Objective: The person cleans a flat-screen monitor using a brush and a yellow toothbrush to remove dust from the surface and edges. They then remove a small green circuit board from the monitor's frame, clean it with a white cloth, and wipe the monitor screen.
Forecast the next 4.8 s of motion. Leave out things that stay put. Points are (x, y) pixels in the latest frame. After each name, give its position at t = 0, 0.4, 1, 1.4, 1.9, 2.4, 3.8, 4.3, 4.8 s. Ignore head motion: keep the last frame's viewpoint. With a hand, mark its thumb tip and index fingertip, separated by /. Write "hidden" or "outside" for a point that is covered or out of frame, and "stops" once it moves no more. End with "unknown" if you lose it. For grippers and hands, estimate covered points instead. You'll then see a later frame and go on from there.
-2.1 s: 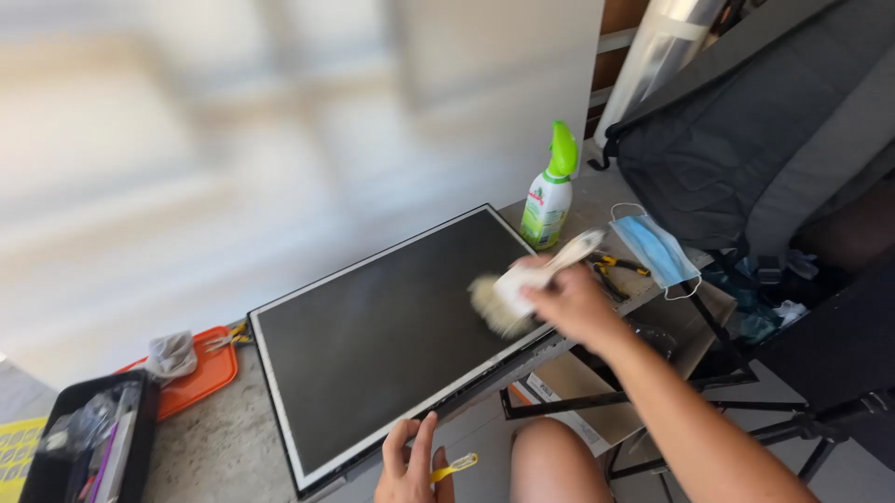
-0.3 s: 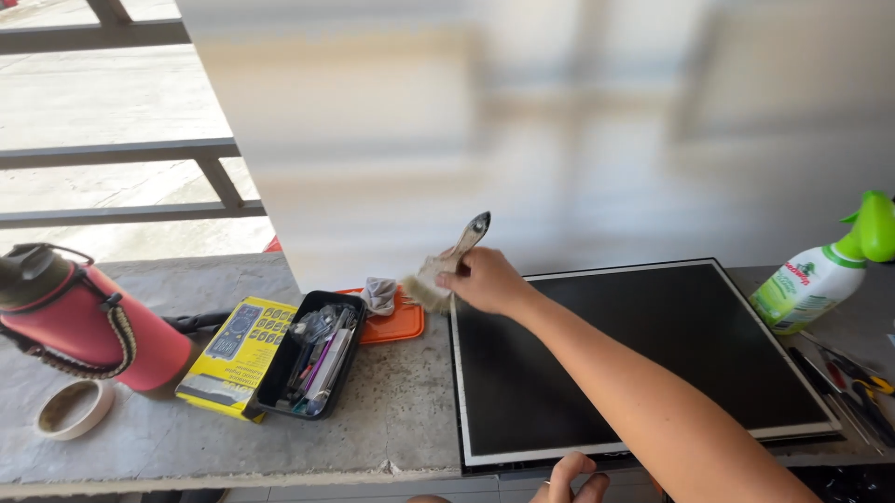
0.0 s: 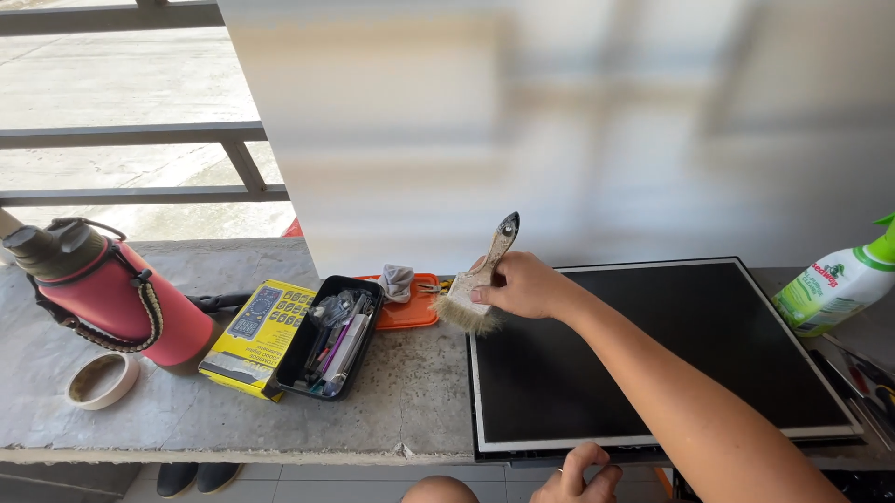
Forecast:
wide paintbrush with white handle: (477, 282) (578, 272) (826, 368) (840, 388) (640, 380) (866, 359) (734, 269) (697, 232) (494, 258)
left hand: (609, 480)/(612, 470) (592, 494)/(605, 467) (593, 494)/(608, 474) (594, 498)/(610, 482) outside outside/(589, 495) unknown
right hand: (478, 290)/(479, 285) (578, 278)/(574, 262) (854, 390)/(816, 359) (843, 410)/(830, 373) (640, 408)/(646, 386) (842, 362)/(845, 337) (730, 274)/(727, 254) (693, 245)/(701, 244) (500, 268)/(488, 247)

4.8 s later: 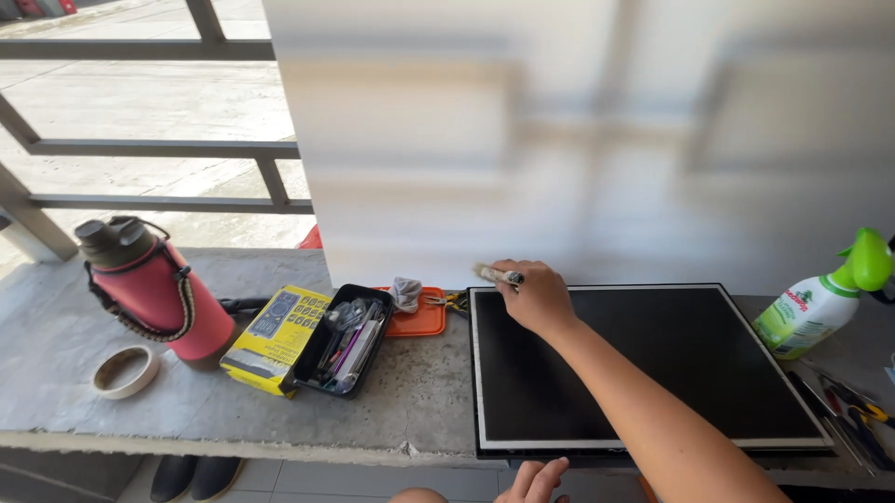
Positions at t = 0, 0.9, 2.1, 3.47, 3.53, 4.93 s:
wide paintbrush with white handle: (496, 275) (502, 386) (502, 407) (735, 299) (698, 292) (860, 377)
left hand: (561, 487)/(567, 456) outside outside (552, 500)/(559, 485) (553, 500)/(560, 485) unknown
right hand: (502, 284)/(492, 265) (511, 410)/(499, 385) (514, 427)/(494, 398) (739, 310)/(733, 294) (698, 304)/(694, 287) (864, 376)/(865, 369)

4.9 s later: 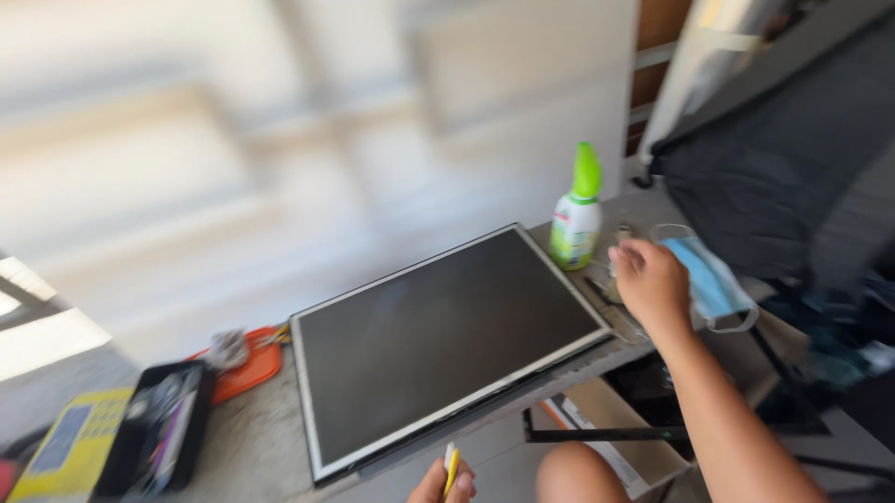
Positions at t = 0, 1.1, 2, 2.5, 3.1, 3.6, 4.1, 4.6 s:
yellow toothbrush: hidden outside (505, 445) (527, 374) (506, 386) (426, 437) (390, 446) (342, 461)
right hand: (612, 259)/(616, 252) outside (523, 455)/(516, 450) (552, 399)/(544, 391) (534, 416)/(525, 409) (463, 459)/(453, 461) (415, 474)/(405, 467) (382, 479)/(366, 469)

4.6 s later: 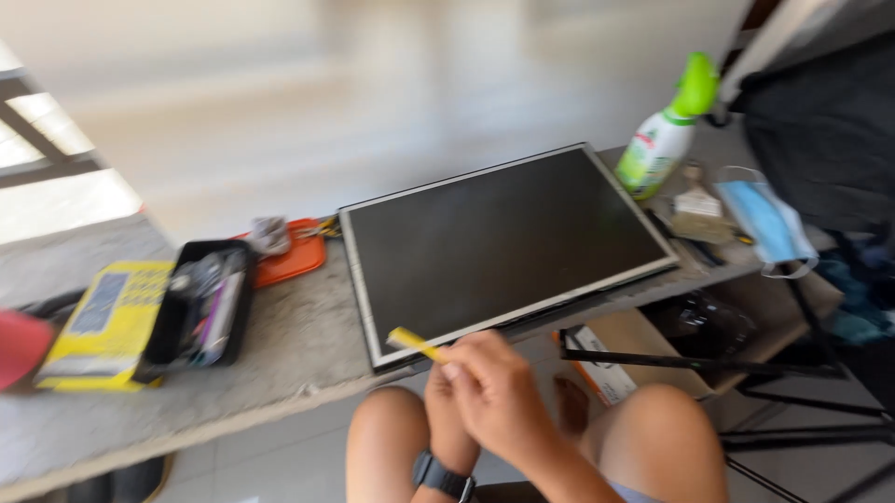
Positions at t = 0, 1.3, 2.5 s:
yellow toothbrush: (418, 345) (680, 266) (696, 296)
flat-screen monitor: (498, 251) (479, 263) (476, 264)
left hand: (462, 374)/(470, 364) (529, 322)/(534, 322) (494, 326)/(498, 336)
right hand: (458, 367)/(443, 355) (684, 295)/(678, 287) (711, 315)/(699, 302)

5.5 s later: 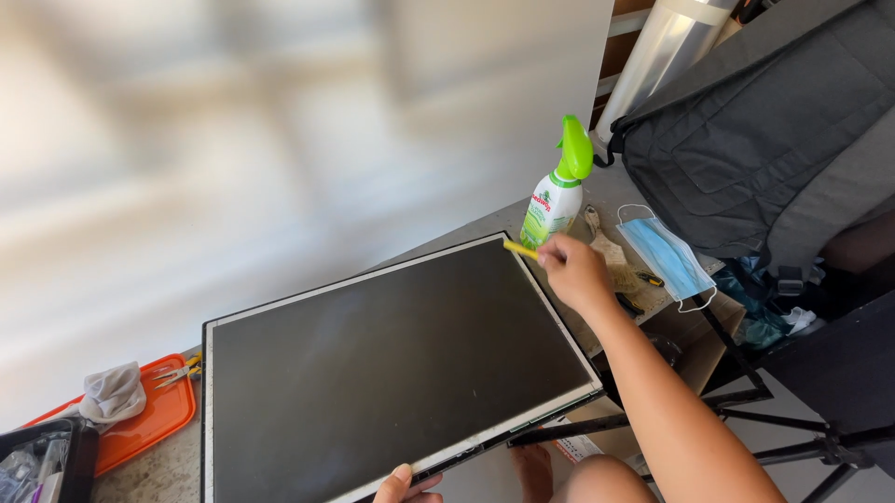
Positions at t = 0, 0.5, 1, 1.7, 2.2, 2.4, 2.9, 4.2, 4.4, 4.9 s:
wide paintbrush with white handle: (607, 251) (607, 251) (607, 251) (607, 251) (607, 251) (607, 251) (607, 251) (592, 252) (607, 224) (502, 195)
yellow toothbrush: (523, 251) (518, 265) (492, 248) (399, 273) (275, 311) (213, 334) (206, 375) (478, 483) stops
flat-screen monitor: hidden hidden hidden (392, 386) (405, 368) (406, 370) (382, 380) (388, 393) stops
right hand: (543, 264)/(537, 258) (538, 269)/(533, 266) (514, 252)/(513, 259) (427, 275)/(427, 281) (293, 316)/(295, 325) (236, 333)/(237, 339) (235, 374)/(235, 385) (577, 254)/(597, 225) (596, 237)/(609, 225) (496, 208)/(492, 196)

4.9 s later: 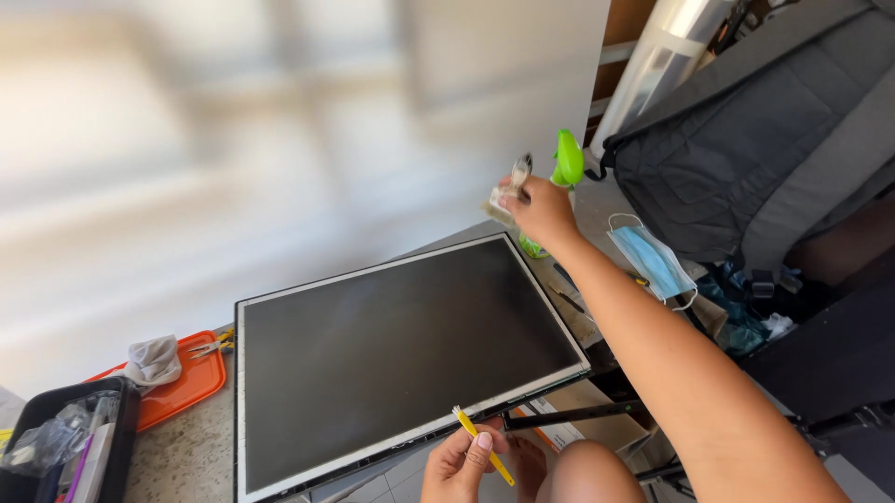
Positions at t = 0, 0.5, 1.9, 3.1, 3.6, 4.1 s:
wide paintbrush with white handle: (508, 194) (547, 245) (269, 470) (638, 289) (223, 408) (560, 242)
yellow toothbrush: (482, 444) (453, 455) hidden (452, 459) (467, 446) (455, 462)
left hand: (487, 432)/(506, 445) (453, 443)/(473, 446) (442, 476)/(456, 489) (457, 478)/outside (466, 477)/(467, 474) (464, 473)/(477, 467)
right hand: (502, 205)/(499, 195) (553, 261)/(539, 248) (281, 473)/(263, 436) (621, 284)/(620, 269) (227, 406)/(212, 378) (552, 244)/(545, 228)

